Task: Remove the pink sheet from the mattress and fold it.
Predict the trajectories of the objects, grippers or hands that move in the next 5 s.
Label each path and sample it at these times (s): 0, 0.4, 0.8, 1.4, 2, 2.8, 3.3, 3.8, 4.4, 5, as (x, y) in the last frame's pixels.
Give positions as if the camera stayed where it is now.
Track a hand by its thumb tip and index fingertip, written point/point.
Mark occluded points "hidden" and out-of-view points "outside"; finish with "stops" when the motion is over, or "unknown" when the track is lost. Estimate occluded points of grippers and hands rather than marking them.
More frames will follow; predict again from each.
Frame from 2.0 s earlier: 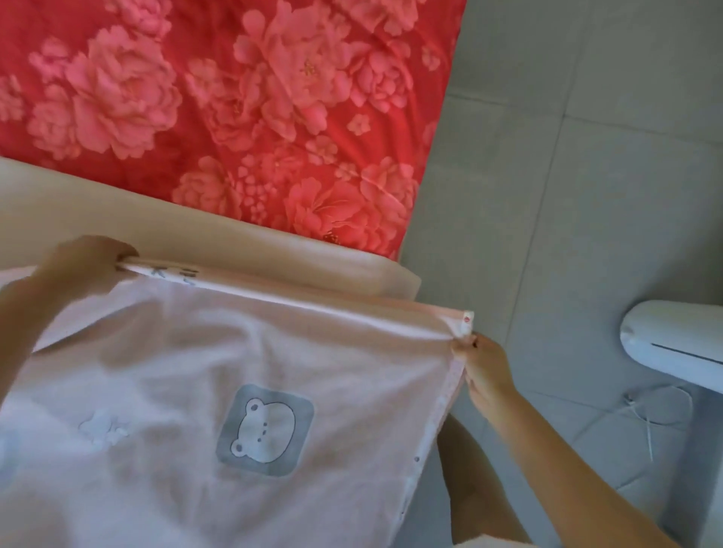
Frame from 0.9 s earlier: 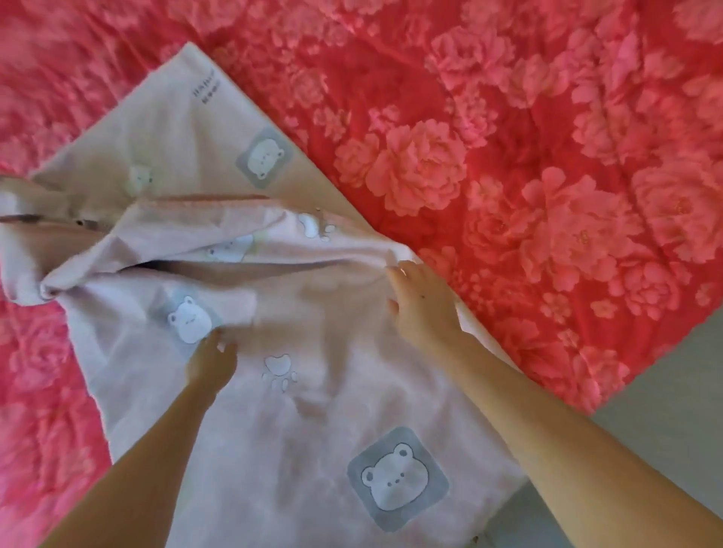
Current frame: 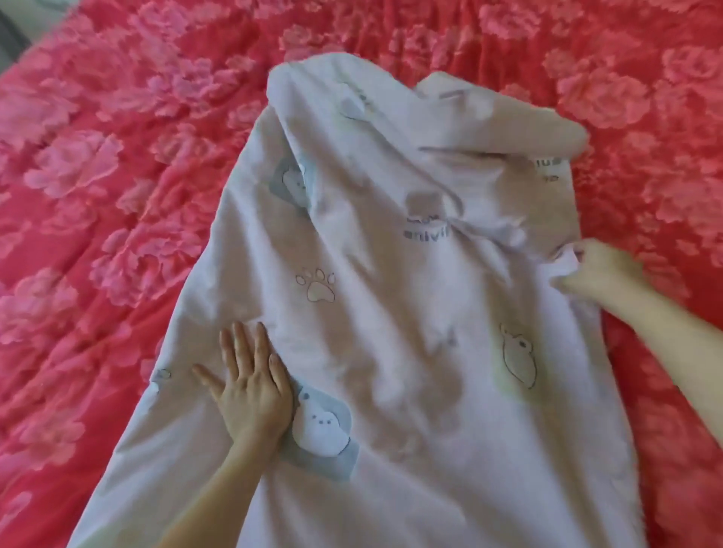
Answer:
pink bear-print sheet: (395, 328) (388, 278) (368, 265) (406, 225) (383, 197) (381, 195) (390, 192) (418, 212) (424, 282) (378, 435)
left hand: (268, 356)/(251, 325) (256, 257)/(238, 238) (249, 241)/(230, 226) (299, 156)/(285, 141) (281, 128)/(256, 128) (267, 112)/(259, 124) (437, 190)/(435, 169) (430, 155)/(425, 137) (446, 171)/(434, 153) outside/(333, 522)
right hand: (554, 279)/(568, 265) (511, 159)/(536, 146) (482, 139)/(512, 97) (566, 54)/(575, 56) (493, 107)/(502, 116) (470, 126)/(483, 116) (471, 134)/(482, 121) (487, 160)/(498, 138) (524, 302)/(534, 277) (397, 526)/(406, 467)

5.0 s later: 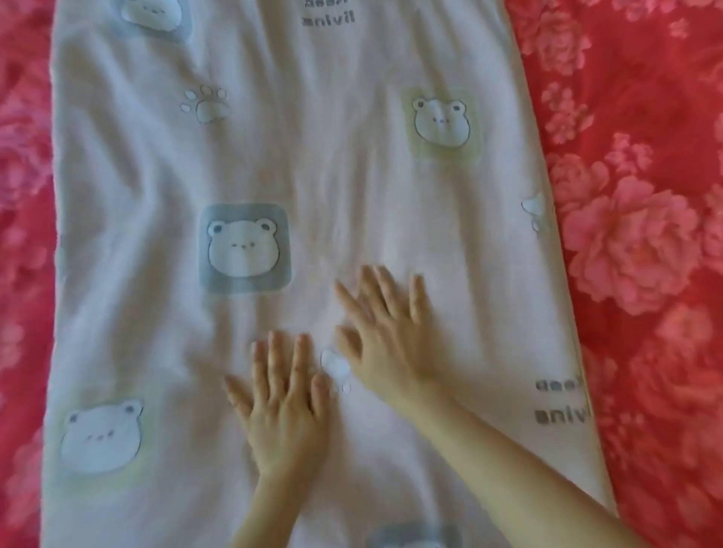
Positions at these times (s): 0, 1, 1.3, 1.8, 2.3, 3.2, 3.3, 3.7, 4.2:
pink bear-print sheet: (316, 260) (319, 458) outside outside hidden (240, 361) (259, 290) (289, 203) (293, 226)
left hand: (317, 379)/(299, 343) outside outside outside unknown
right hand: (349, 321)/(348, 277) outside outside outside unknown

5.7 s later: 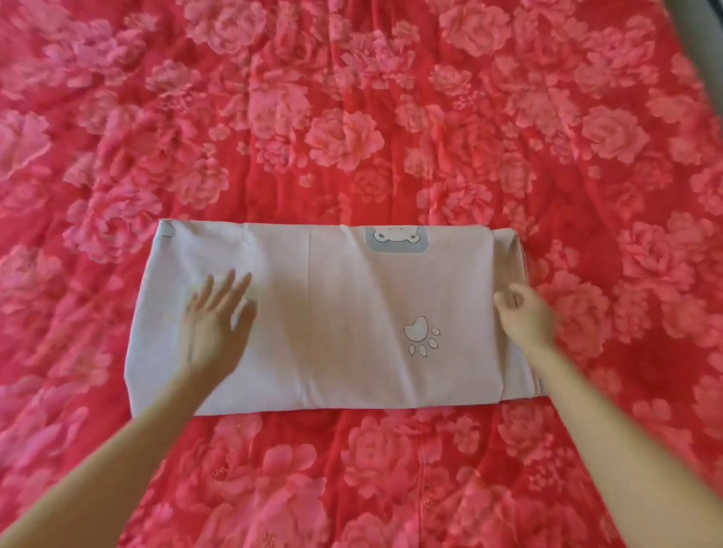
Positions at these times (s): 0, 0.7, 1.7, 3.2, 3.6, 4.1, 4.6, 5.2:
pink bear-print sheet: (333, 316) (330, 307) (208, 324) (221, 327) (225, 347) outside hidden hidden
left hand: (251, 299)/(251, 281) (346, 343)/(337, 312) (162, 323)/(149, 341) (172, 298)/(114, 307) (95, 323)/(146, 361) outside unknown
right hand: (499, 294)/(503, 299) (504, 352)/(509, 343) (233, 284)/(259, 241) (270, 281)/(313, 254) (280, 305)/(324, 295) outside unknown

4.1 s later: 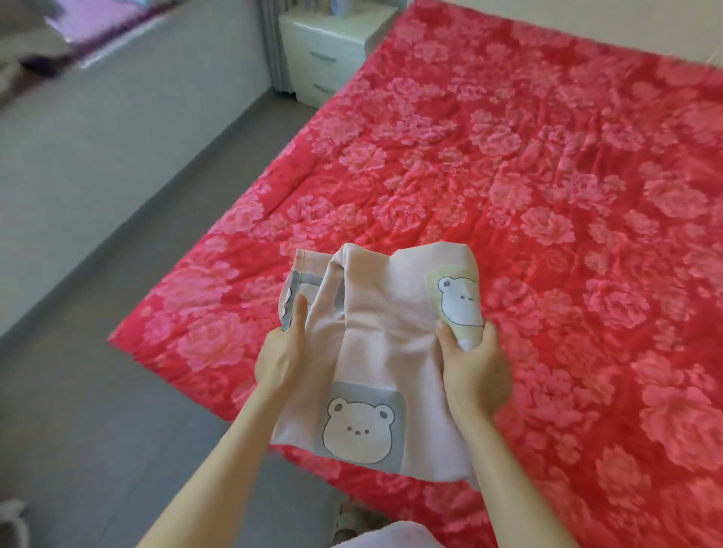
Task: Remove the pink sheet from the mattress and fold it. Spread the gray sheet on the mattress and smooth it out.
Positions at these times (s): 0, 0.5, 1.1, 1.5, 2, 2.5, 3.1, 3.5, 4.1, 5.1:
pink bear-print sheet: (378, 356) outside outside outside outside outside hidden hidden hidden hidden
left hand: (300, 297)/(307, 353) outside outside outside outside outside outside outside outside outside
right hand: (445, 320)/(470, 331) outside/(4, 388) outside outside outside outside outside outside outside outside

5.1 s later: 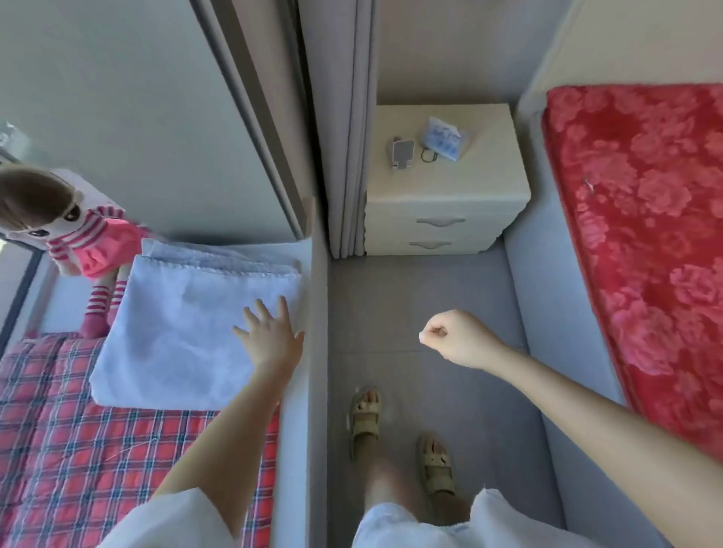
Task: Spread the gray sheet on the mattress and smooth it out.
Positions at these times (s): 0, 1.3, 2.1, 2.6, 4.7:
gray patterned sheet: (194, 325) outside outside outside outside
left hand: (300, 328)/(277, 296) outside outside outside outside
right hand: (421, 332)/(429, 346) outside outside outside outside

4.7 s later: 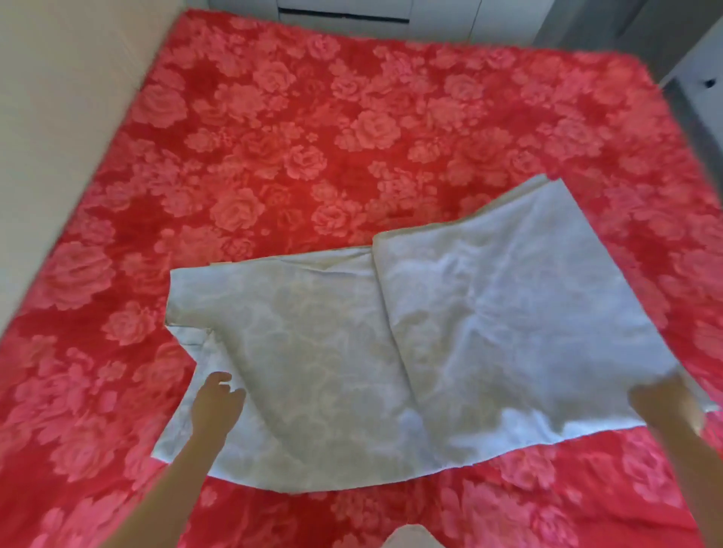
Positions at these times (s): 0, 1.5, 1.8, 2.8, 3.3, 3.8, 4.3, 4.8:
gray patterned sheet: (418, 356) (388, 326) (405, 335) (466, 378) (462, 504) (450, 504) outside outside
left hand: (242, 395)/(231, 382) (353, 304)/(342, 301) (446, 318)/(423, 329) (535, 441)/(534, 384) (360, 437)/(364, 427) outside outside outside
right hand: (629, 390)/(655, 385) (464, 318)/(461, 317) (449, 377)/(437, 360) (596, 440)/(566, 424) outside outside outside outside

